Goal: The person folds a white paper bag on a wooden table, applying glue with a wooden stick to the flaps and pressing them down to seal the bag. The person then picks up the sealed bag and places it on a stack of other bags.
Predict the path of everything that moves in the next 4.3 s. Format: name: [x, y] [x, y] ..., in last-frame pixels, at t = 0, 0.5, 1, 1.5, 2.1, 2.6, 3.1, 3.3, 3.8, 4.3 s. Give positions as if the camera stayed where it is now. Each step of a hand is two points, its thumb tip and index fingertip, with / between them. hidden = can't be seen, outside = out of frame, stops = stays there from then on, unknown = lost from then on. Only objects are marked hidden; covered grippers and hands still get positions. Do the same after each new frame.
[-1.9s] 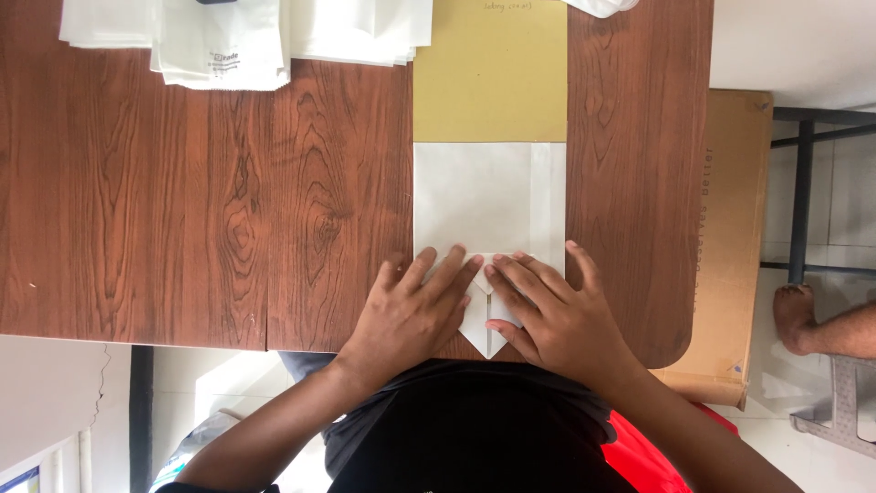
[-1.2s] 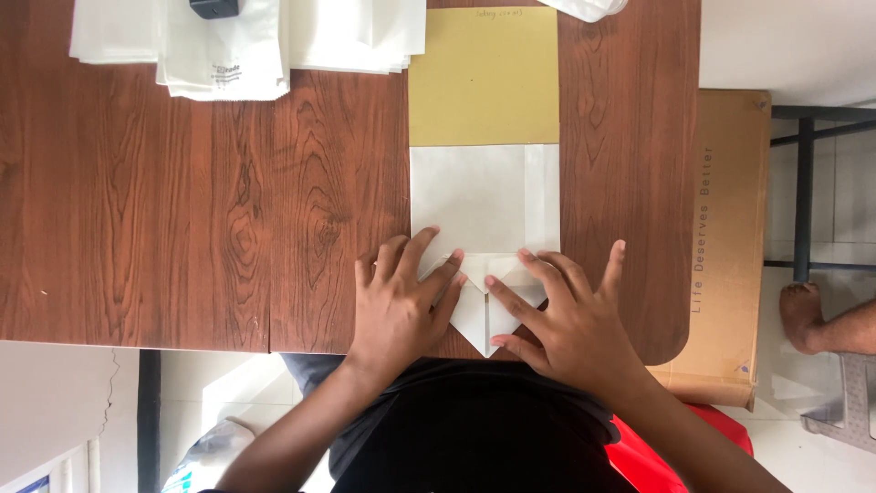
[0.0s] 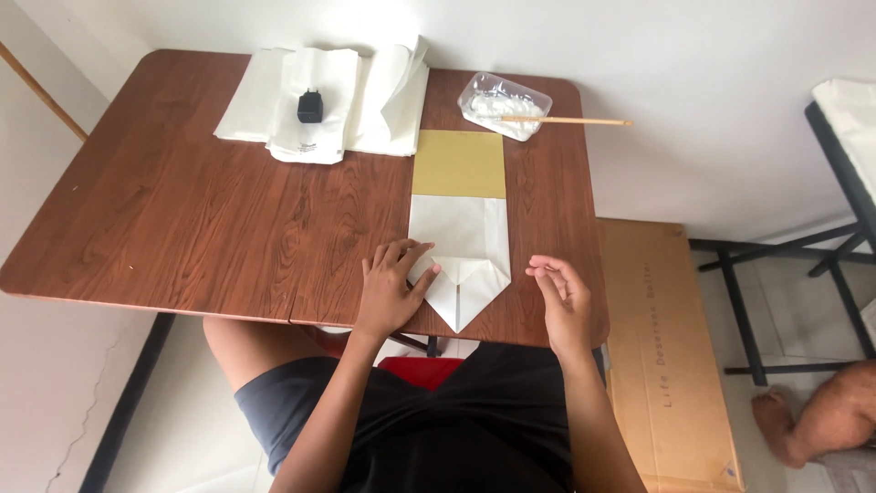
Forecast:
wooden glue brush: [564, 120] [564, 120] [572, 109] [592, 110] [618, 110] [614, 115] [570, 242] [547, 311] [516, 355] [520, 347]
left hand: [437, 267]/[432, 246] [434, 266]/[434, 252] [436, 257]/[434, 245] [443, 239]/[443, 230] [444, 239]/[443, 231] [438, 238]/[448, 235] [432, 270]/[439, 253] [432, 283]/[440, 253] [436, 288]/[443, 255] [435, 289]/[443, 254]
right hand: [539, 268]/[535, 256] [574, 157]/[565, 165] [568, 102]/[557, 100] [573, 94]/[571, 101] [606, 93]/[596, 105] [618, 97]/[604, 111] unknown

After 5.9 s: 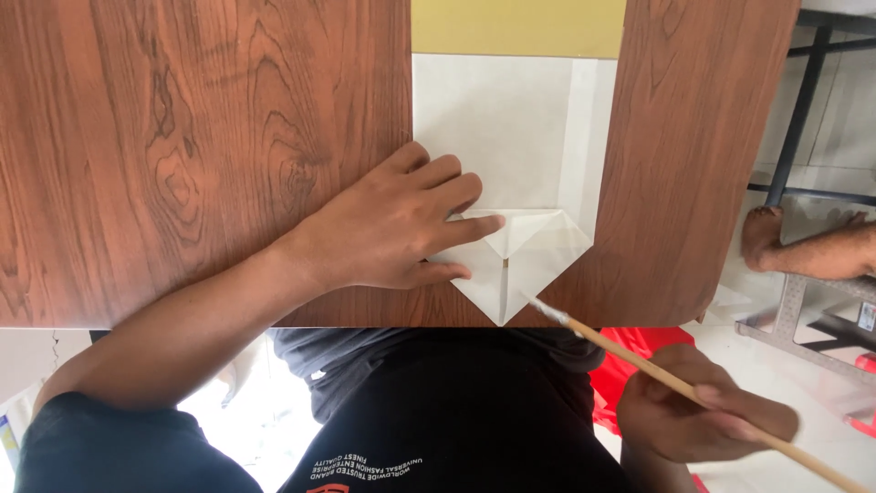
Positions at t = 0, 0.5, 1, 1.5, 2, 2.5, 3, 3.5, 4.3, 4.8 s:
wooden glue brush: [684, 390] [687, 335] [659, 395] [571, 404] [621, 405] [665, 404] [695, 390] [697, 363] [702, 361] outside
left hand: [462, 277]/[493, 222] [463, 274]/[492, 220] [466, 277]/[491, 222] [462, 276]/[490, 223] [462, 274]/[491, 222] [461, 275]/[491, 221] [463, 275]/[492, 222] [464, 273]/[492, 223] [463, 275]/[491, 224] [464, 276]/[472, 231]
right hand: [716, 402]/[712, 397] [733, 335]/[699, 340] [699, 434]/[666, 442] [586, 476]/[587, 441] [673, 467]/[644, 413] [708, 419]/[698, 411] [756, 413]/[701, 391] [748, 372]/[710, 360] [726, 370]/[689, 353] outside

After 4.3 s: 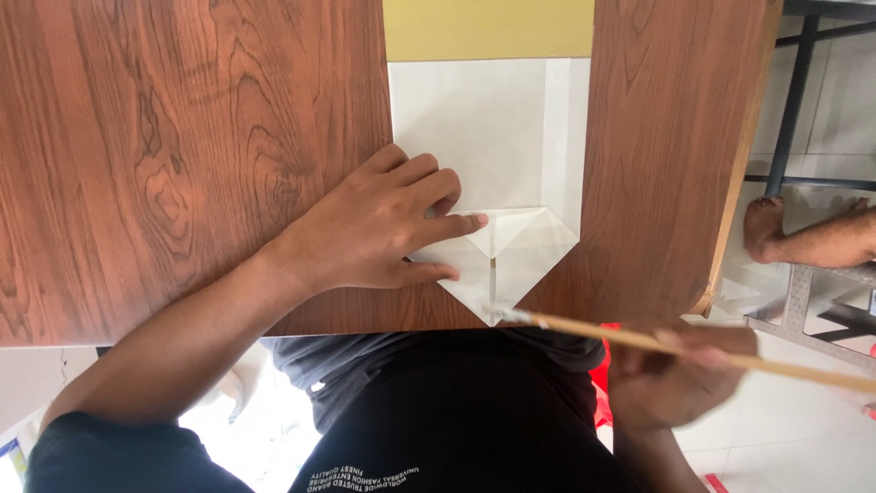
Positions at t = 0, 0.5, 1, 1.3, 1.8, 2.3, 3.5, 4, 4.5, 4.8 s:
wooden glue brush: [684, 351] outside outside outside hidden hidden hidden hidden hidden hidden
left hand: [450, 277]/[474, 225] [450, 277]/[455, 232] [448, 268]/[437, 238] [452, 254]/[415, 243] [453, 239]/[418, 238] [454, 244]/[428, 237] [462, 272]/[473, 241] [459, 335]/[474, 234] [475, 308]/[472, 238] [488, 294]/[468, 239]
right hand: [707, 357]/[673, 343] outside outside outside [542, 305]/[546, 310] [487, 336]/[501, 339] [515, 319]/[521, 331] [516, 287]/[524, 298] [511, 260]/[513, 262] [509, 259]/[510, 258]

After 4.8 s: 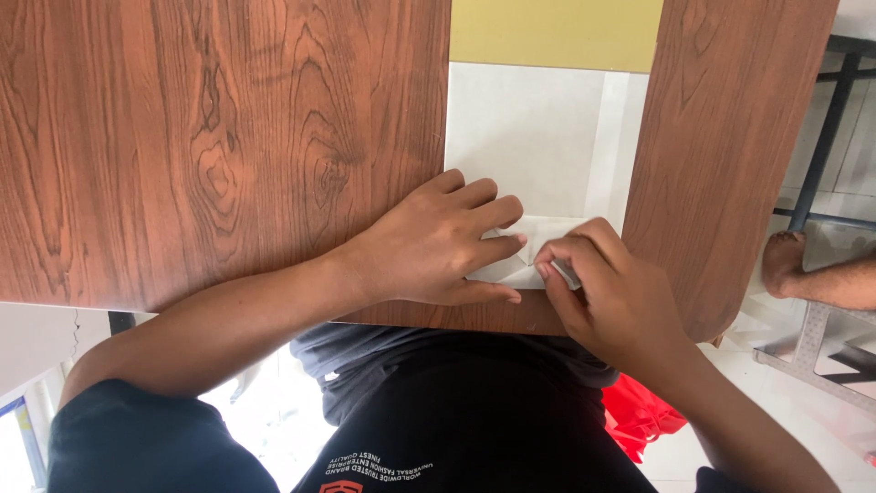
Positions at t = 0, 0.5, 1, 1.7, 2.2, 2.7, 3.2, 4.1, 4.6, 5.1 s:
left hand: [525, 297]/[510, 241] [539, 291]/[513, 268] [521, 348]/[512, 279] [511, 363]/[512, 284] [502, 355]/[514, 274] [497, 331]/[510, 276] [510, 299]/[521, 268] [526, 263]/[535, 242] [521, 263]/[534, 234] [527, 264]/[557, 210]
right hand: [547, 264]/[548, 263] [555, 297]/[580, 283] [556, 314]/[552, 323] [558, 315]/[557, 322] [556, 310]/[543, 303] [550, 304]/[539, 302] [544, 274]/[536, 273] [542, 252]/[549, 247] [542, 243]/[591, 226] [551, 248]/[597, 220]

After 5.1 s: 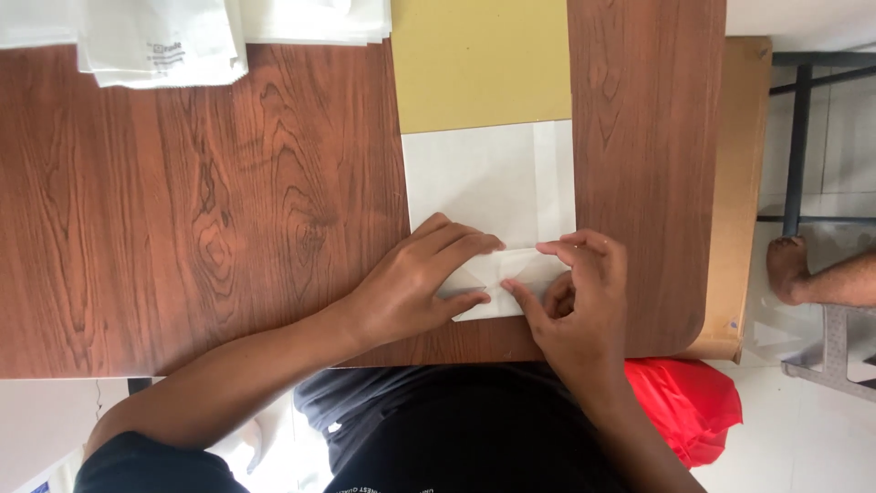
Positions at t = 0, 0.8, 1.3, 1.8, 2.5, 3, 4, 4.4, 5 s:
left hand: [487, 296]/[502, 246] [487, 281]/[500, 231] [493, 280]/[505, 229] [495, 280]/[503, 221] [497, 275]/[497, 213] [499, 275]/[486, 208] [498, 273]/[481, 206] [487, 275]/[486, 228] [465, 319]/[472, 289]
right hand: [509, 280]/[544, 250] [528, 286]/[568, 251] [528, 298]/[588, 238] [508, 288]/[565, 226] [525, 306]/[612, 225] [459, 317]/[576, 224] [459, 379]/[476, 313] [530, 297]/[545, 262] [510, 287]/[521, 289]

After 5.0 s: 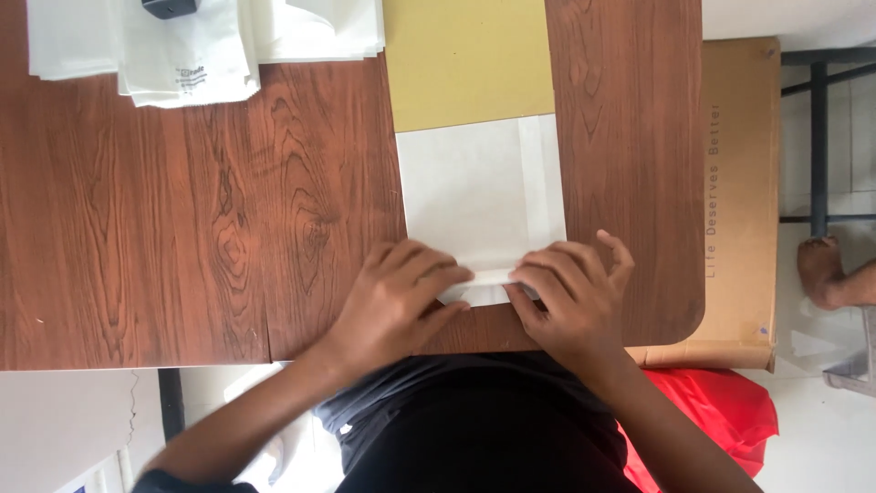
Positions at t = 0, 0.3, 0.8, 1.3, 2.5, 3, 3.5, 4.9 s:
white paper bag: [482, 212] [484, 209] [482, 211] [480, 211] [532, 307] [383, 321] [282, 364] [529, 192]
yellow cardboard template: [468, 60] [468, 60] [468, 60] [468, 60] [412, 145] [81, 313] outside outside
left hand: [460, 305]/[466, 275] [459, 307]/[475, 296] [475, 325]/[476, 296] [464, 322]/[482, 302] [424, 294]/[440, 241] [229, 391]/[210, 345] [99, 476]/[84, 420] outside
right hand: [504, 275]/[512, 274] [514, 293]/[513, 302] [514, 312]/[519, 298] [557, 254]/[566, 240] [641, 327]/[639, 283] [496, 337]/[488, 330] [406, 381]/[427, 385] [660, 209]/[669, 214]

